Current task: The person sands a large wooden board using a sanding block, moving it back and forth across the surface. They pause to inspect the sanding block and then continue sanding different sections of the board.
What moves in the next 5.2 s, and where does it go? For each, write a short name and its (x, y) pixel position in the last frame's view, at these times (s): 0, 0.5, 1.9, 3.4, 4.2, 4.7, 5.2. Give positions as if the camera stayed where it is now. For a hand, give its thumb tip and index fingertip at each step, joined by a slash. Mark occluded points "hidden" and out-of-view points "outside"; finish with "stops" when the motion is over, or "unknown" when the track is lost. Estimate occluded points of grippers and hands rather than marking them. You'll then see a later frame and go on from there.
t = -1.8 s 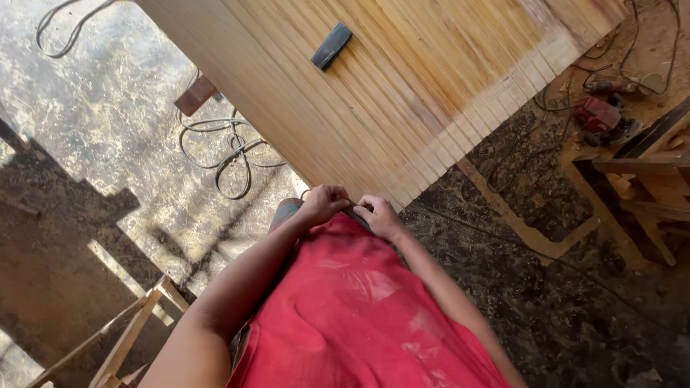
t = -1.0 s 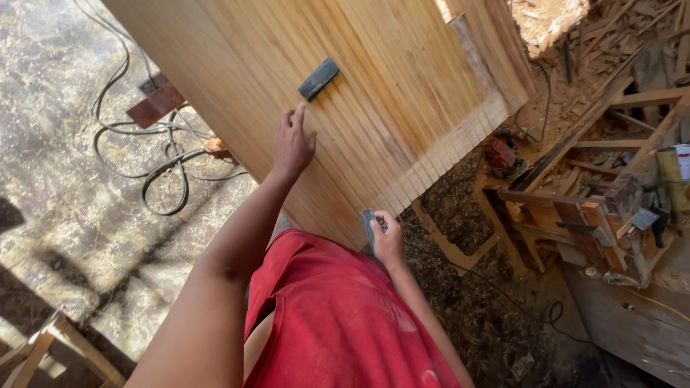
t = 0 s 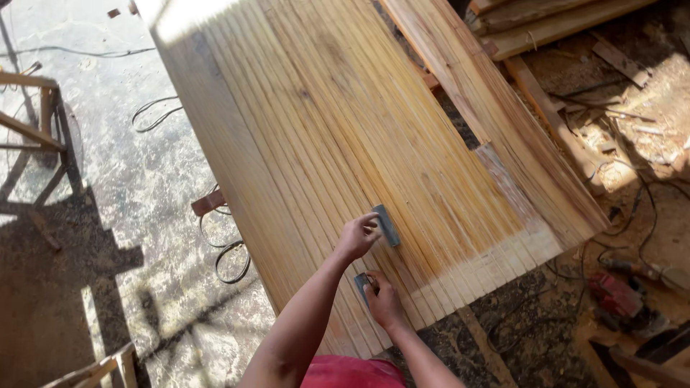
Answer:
dark sandpaper-wrapped sanding block: (364, 287) (345, 245) (340, 225) (329, 194) (320, 190) (330, 211) (314, 214)
blue-gray sandpaper block: (386, 225) (361, 198) stops
left hand: (376, 234)/(374, 218) (269, 205)/(242, 195) (274, 199)/(253, 195) (276, 201)/(255, 195) (277, 201)/(255, 193) (276, 201)/(255, 192) (324, 216)/(308, 221)
right hand: (369, 289)/(371, 278) (346, 247)/(346, 236) (344, 231)/(342, 226) (333, 199)/(332, 188) (326, 193)/(322, 184) (331, 213)/(332, 203) (349, 175)/(362, 161)

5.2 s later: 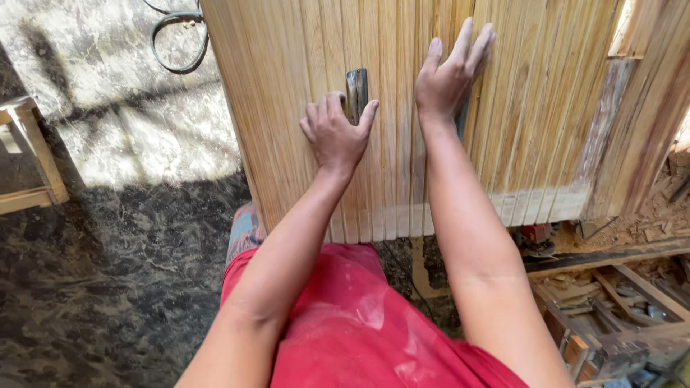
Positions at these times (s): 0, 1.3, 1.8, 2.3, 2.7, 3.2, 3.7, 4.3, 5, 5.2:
dark sandpaper-wrapped sanding block: (357, 94) (363, 111) (365, 110) (365, 102) (364, 76) (362, 55) (369, 55) (369, 142) (373, 110) (381, 122)
left hand: (373, 106)/(342, 100) (366, 118)/(362, 128) (367, 111)/(361, 117) (366, 96)/(364, 103) (365, 81)/(364, 87) (365, 62)/(364, 69) (367, 47)/(366, 46) (370, 129)/(370, 131) (379, 94)/(364, 103) (331, 41)/(300, 21)
right hand: (437, 43)/(472, 24) (433, 23)/(491, 9) (433, 22)/(489, 10) (433, 28)/(488, 15) (432, 29)/(488, 14) (434, 25)/(490, 9) (435, 27)/(491, 14) (435, 32)/(489, 18) (434, 32)/(481, 27) (418, 61)/(448, 46)

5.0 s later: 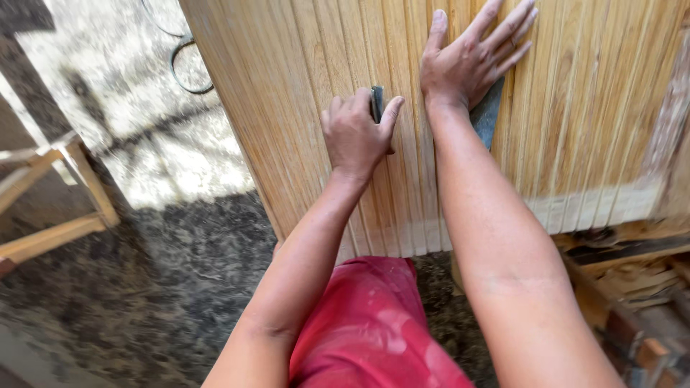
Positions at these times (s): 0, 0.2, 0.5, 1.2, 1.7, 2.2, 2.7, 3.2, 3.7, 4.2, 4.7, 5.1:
dark sandpaper-wrapped sanding block: (377, 109) (388, 121) (393, 114) (400, 174) (399, 170) (388, 111) (374, 50) (386, 51) outside (393, 11) (385, 4) (395, 36)
left hand: (383, 88)/(367, 100) (321, 37)/(284, 18) (313, 29)/(271, 0) (312, 26)/outside (313, 24)/outside (309, 20)/outside (313, 33)/outside outside outside outside outside outside
right hand: (444, 4)/outside (424, 45)/(461, 20) (393, 124)/(404, 115) (399, 162)/(402, 168) (397, 165)/(401, 169) (388, 102)/(390, 109) (376, 41)/(380, 46) (385, 49)/(389, 58) outside (392, 17)/(395, 19) (389, 3)/(391, 7) (394, 20)/(397, 23)

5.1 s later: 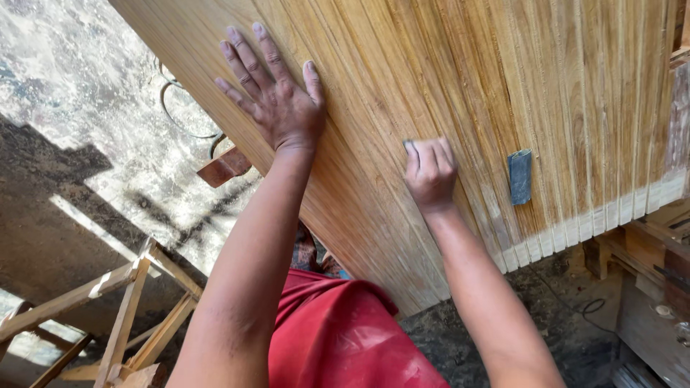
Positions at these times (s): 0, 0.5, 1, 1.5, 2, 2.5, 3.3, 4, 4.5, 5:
dark sandpaper-wrapped sanding block: (410, 149) (417, 154) (414, 174) (408, 149) (394, 130) (380, 113) (394, 141) (398, 111) (391, 106) (369, 77)
left hand: (310, 66)/(255, 30) (315, 69)/(260, 35) (317, 75)/(265, 42) (313, 77)/(263, 47) (318, 82)/(267, 49) (313, 82)/(262, 46) (320, 73)/(264, 31) (320, 71)/(269, 34) unknown
right hand: (405, 134)/(409, 136) (415, 142)/(418, 147) (415, 170)/(414, 164) (410, 156)/(408, 147) (401, 137)/(399, 128) (387, 121)/(385, 110) (402, 134)/(397, 121) (407, 127)/(404, 118) (398, 115)/(401, 97) (379, 87)/(378, 72)

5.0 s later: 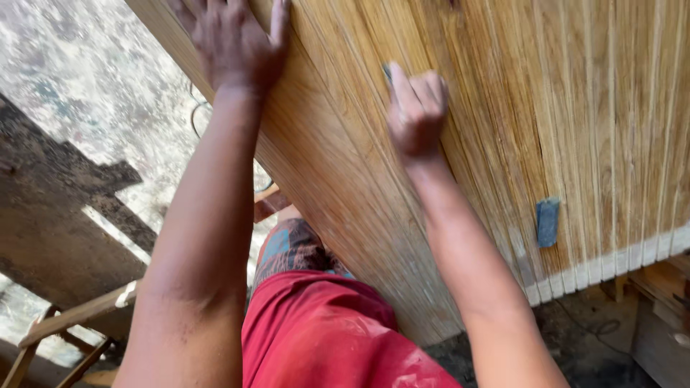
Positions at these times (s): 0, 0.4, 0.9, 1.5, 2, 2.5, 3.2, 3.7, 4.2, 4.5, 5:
dark sandpaper-wrapped sanding block: (387, 73) (404, 135) (399, 127) (366, 58) (357, 35) (370, 55) (406, 127) (402, 102) (390, 52) (375, 30) (374, 66)
right hand: (397, 85)/(397, 69) (408, 125)/(405, 111) (402, 131)/(401, 116) (383, 75)/(378, 54) (375, 57)/(369, 32) (388, 79)/(381, 56) (410, 122)/(404, 101) (406, 110)/(401, 89) (390, 63)/(397, 35) (381, 34)/(382, 5) (384, 53)/(376, 26)

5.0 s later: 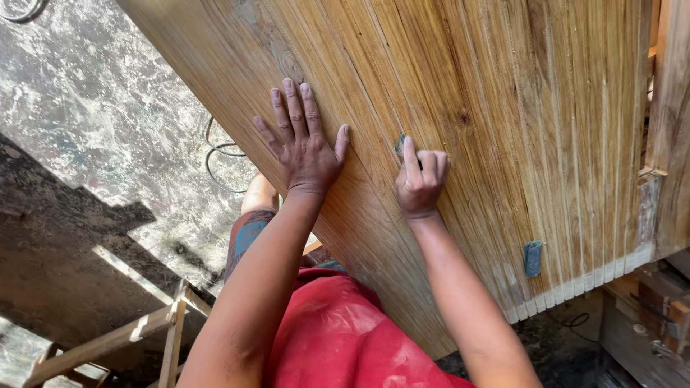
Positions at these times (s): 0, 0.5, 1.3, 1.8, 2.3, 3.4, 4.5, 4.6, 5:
dark sandpaper-wrapped sanding block: (401, 150) (395, 158) (326, 23) outside hidden (378, 105) (358, 86) (398, 151) (464, 383)
left hand: (346, 121)/(301, 79) (330, 101)/(287, 54) (311, 76)/(263, 34) (305, 79)/(259, 32) (313, 83)/(269, 35) (315, 72)/(269, 23) (308, 78)/(258, 32) (310, 79)/(261, 33) (295, 92)/(246, 47)
right hand: (409, 139)/(404, 120) (401, 157)/(396, 138) (348, 44)/(339, 15) (323, 13)/outside outside (380, 100)/(384, 104) (367, 86)/(366, 87) (408, 159)/(405, 158) (471, 360)/(474, 362)

